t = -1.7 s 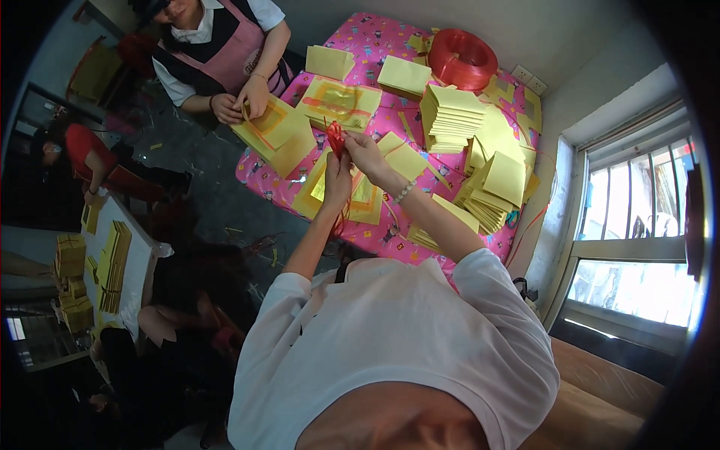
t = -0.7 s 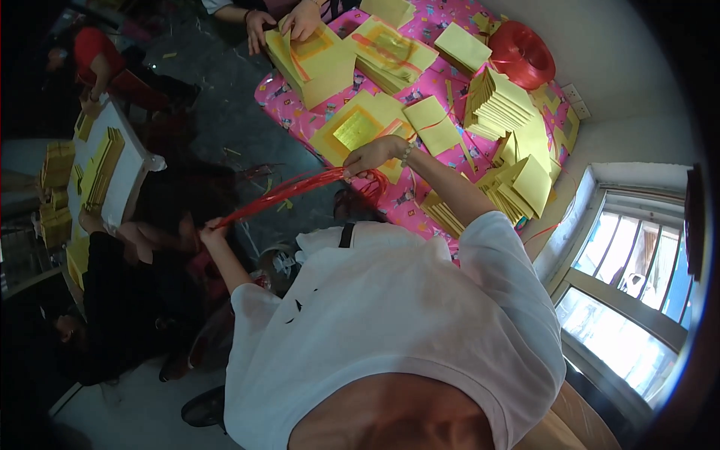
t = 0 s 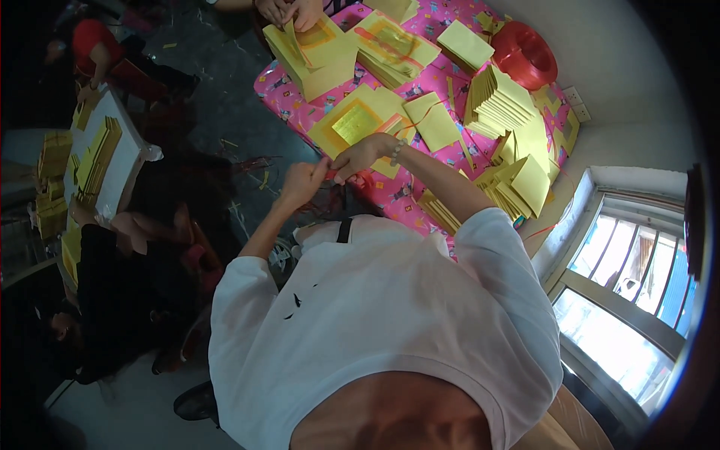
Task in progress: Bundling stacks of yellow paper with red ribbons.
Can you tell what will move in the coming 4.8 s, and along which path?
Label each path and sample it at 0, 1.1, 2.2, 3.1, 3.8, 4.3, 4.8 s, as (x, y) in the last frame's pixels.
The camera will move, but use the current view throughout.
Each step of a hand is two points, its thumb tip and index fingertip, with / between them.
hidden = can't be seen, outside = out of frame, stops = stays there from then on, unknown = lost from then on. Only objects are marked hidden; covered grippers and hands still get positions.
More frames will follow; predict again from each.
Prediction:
bunch of red ribbons: (333, 173) (337, 174) (345, 160) (369, 147) (366, 126) (377, 121) (382, 125)
left hand: (322, 161)/(314, 180) (274, 194)/(272, 185) (322, 178)/(317, 143) (380, 157)/(378, 136) (381, 98)/(389, 98) (388, 93)/(396, 92) (398, 96)/(405, 95)
right hand: (335, 175)/(346, 178) (374, 173)/(387, 175) (365, 159)/(370, 159) (377, 151)/(376, 148) (404, 87)/(405, 82) (401, 80)/(397, 79) (410, 71)/(403, 67)

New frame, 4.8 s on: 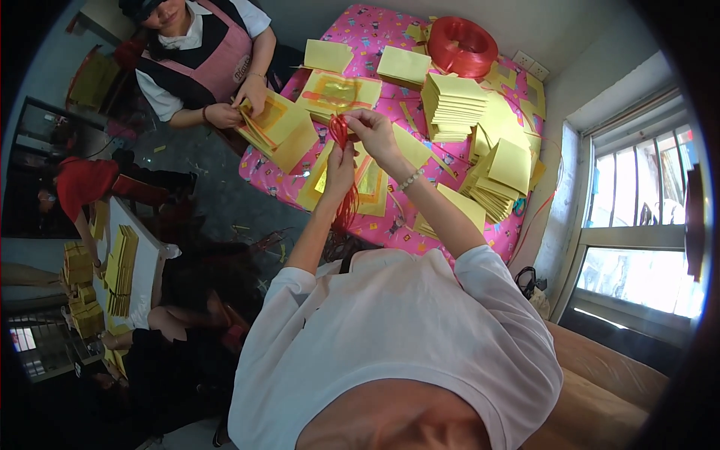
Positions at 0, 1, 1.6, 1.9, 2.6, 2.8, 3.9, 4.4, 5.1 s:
bunch of red ribbons: (345, 174) (227, 205) (216, 253) (260, 262) (298, 250) (296, 245) (305, 239) (312, 230) (316, 221)
left hand: (350, 143)/(357, 139) (146, 195)/(155, 201) (128, 258)/(138, 262) (164, 293)/(179, 297) (295, 256)/(291, 252) (273, 262)/(271, 259) (257, 272)/(253, 264) (299, 238)/(301, 228) (318, 237)/(303, 205)
right hand: (349, 117)/(343, 117) (276, 223)/(272, 209) (275, 242)/(274, 238) (301, 240)/(307, 232) (305, 253)/(316, 247) (306, 245)/(321, 244) (329, 228)/(337, 227) (314, 237)/(319, 237) (329, 218)/(335, 212)

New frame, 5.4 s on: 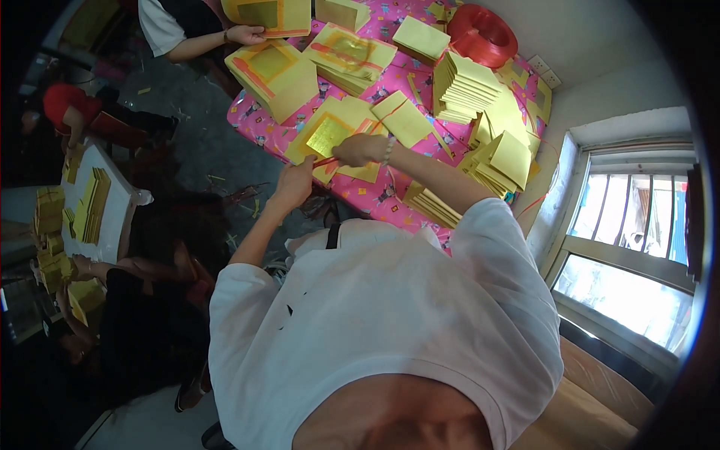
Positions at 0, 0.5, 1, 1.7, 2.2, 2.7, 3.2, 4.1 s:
bunch of red ribbons: (318, 164) (330, 162) (330, 142) (288, 118) (220, 202) (291, 193) (296, 187) (310, 180)
left hand: (306, 174)/(312, 160) (331, 160)/(327, 143) (336, 123)/(345, 124) (273, 89)/(285, 98) (127, 195)/(135, 197) (217, 211)/(210, 222) (271, 174)/(267, 190) (312, 193)/(311, 173)
right hand: (340, 168)/(342, 159) (347, 159)/(351, 151) (353, 105)/(351, 102) (296, 138)/(294, 117) (316, 194)/(317, 195) (317, 186)/(327, 185) (311, 194)/(321, 194) (312, 192)/(318, 189)

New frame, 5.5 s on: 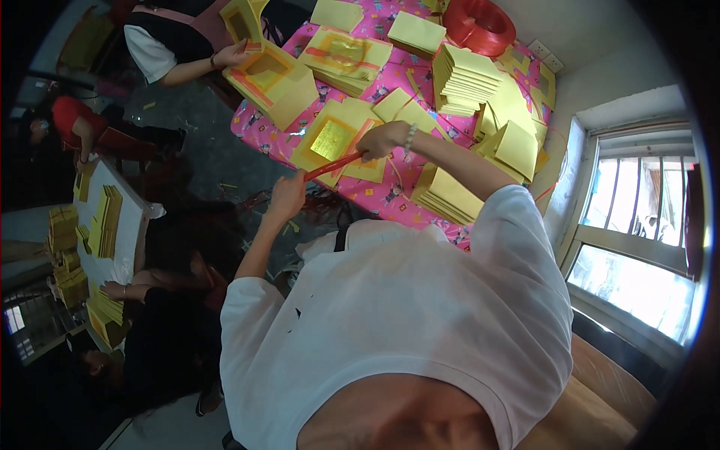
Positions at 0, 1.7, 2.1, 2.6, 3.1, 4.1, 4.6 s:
bunch of red ribbons: (326, 168) (300, 128) (230, 197) (300, 199) (324, 190) (363, 175) (325, 171)
left hand: (304, 185)/(305, 177) (277, 103)/(292, 107) (133, 190)/(141, 195) (221, 222)/(215, 244) (316, 166)/(309, 179) (335, 147)/(339, 158) (257, 191)/(260, 201)
right hand: (360, 163)/(367, 159) (314, 115)/(292, 110) (311, 200)/(320, 202) (334, 181)/(349, 181) (322, 191)/(329, 192) (336, 168)/(341, 170) (368, 161)/(379, 163)

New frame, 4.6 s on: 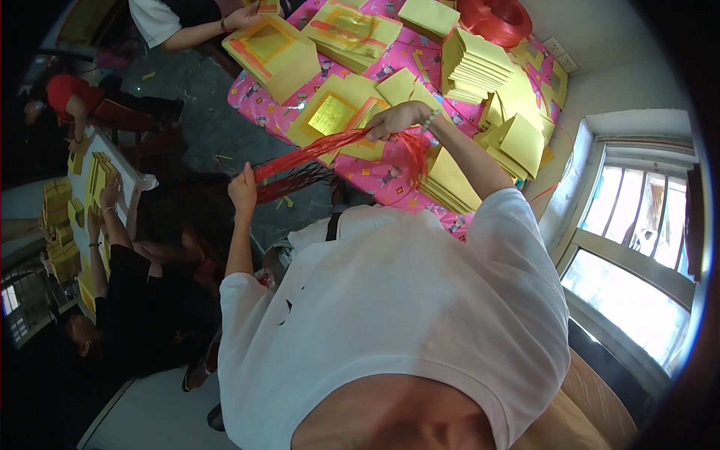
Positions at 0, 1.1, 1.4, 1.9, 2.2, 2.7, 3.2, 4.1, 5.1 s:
bunch of red ribbons: (321, 147) (337, 138) (359, 127) (346, 111) (362, 108) (362, 96) (273, 142) (332, 147) (336, 144)
left hand: (250, 164)/(253, 175) (297, 159)/(297, 149) (370, 131)/(361, 108) (358, 95)/(363, 95) (370, 88)/(378, 81) (364, 84)/(364, 74) (202, 101)/(215, 108) (269, 181)/(269, 183) (269, 194)/(263, 185)
right hand: (366, 140)/(378, 142) (387, 130)/(398, 132) (367, 129)/(373, 127) (400, 72)/(399, 76) (384, 57)/(375, 59) (380, 53)/(366, 51) (317, 171)/(327, 172) (348, 141)/(365, 145) (376, 134)/(393, 135)

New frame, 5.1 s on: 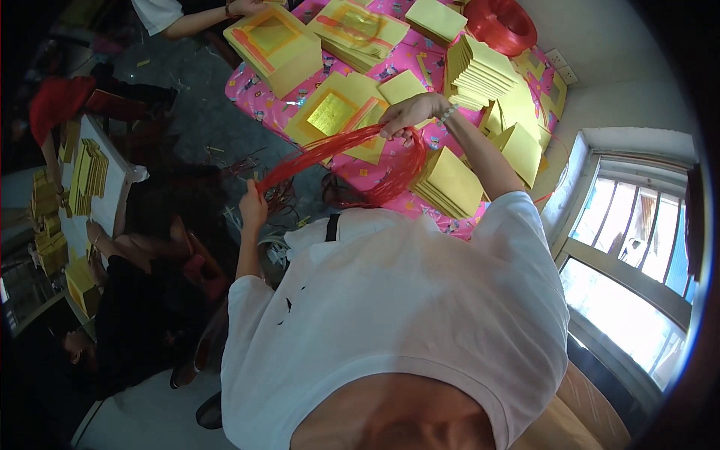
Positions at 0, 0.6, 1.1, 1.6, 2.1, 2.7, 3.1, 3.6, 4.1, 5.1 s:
bunch of red ribbons: (338, 144) (349, 137) (334, 142) (355, 127) (331, 123) (332, 139) (364, 122) (354, 117) (336, 104) (319, 170)
left hand: (264, 190)/(259, 181) (334, 144)/(335, 124) (264, 180)/(262, 170) (315, 165)/(299, 133) (287, 144)/(286, 135) (300, 169)/(293, 150) (375, 121)/(370, 109) (365, 97)/(374, 99) (327, 75)/(337, 81) (247, 236)/(245, 240)
right hand: (381, 137)/(397, 139) (350, 144)/(360, 146) (365, 137)/(377, 139) (365, 129)/(378, 130) (373, 127)/(384, 127) (388, 120)/(396, 123) (374, 122)/(385, 115) (379, 75)/(373, 79) (351, 94)/(333, 86) (359, 141)/(368, 145)

